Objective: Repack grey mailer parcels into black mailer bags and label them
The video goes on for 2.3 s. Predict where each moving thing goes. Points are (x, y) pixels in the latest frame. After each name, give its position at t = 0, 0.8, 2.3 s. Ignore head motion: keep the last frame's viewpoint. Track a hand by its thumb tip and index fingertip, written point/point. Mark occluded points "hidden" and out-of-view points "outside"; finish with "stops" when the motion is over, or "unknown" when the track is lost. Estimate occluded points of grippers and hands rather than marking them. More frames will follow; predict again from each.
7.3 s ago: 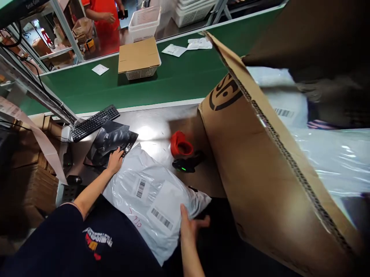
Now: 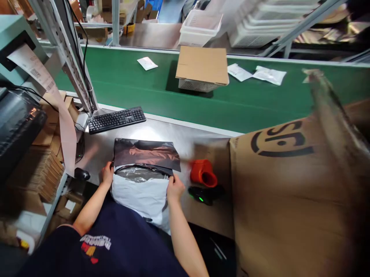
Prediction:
black mailer bag: (146, 157) (157, 149) (156, 147)
grey mailer parcel: (142, 195) (144, 188) (142, 186)
left hand: (112, 166)/(114, 164) (128, 142)/(131, 141) (119, 150)/(121, 150)
right hand: (171, 175)/(169, 172) (178, 164)/(180, 159) unknown

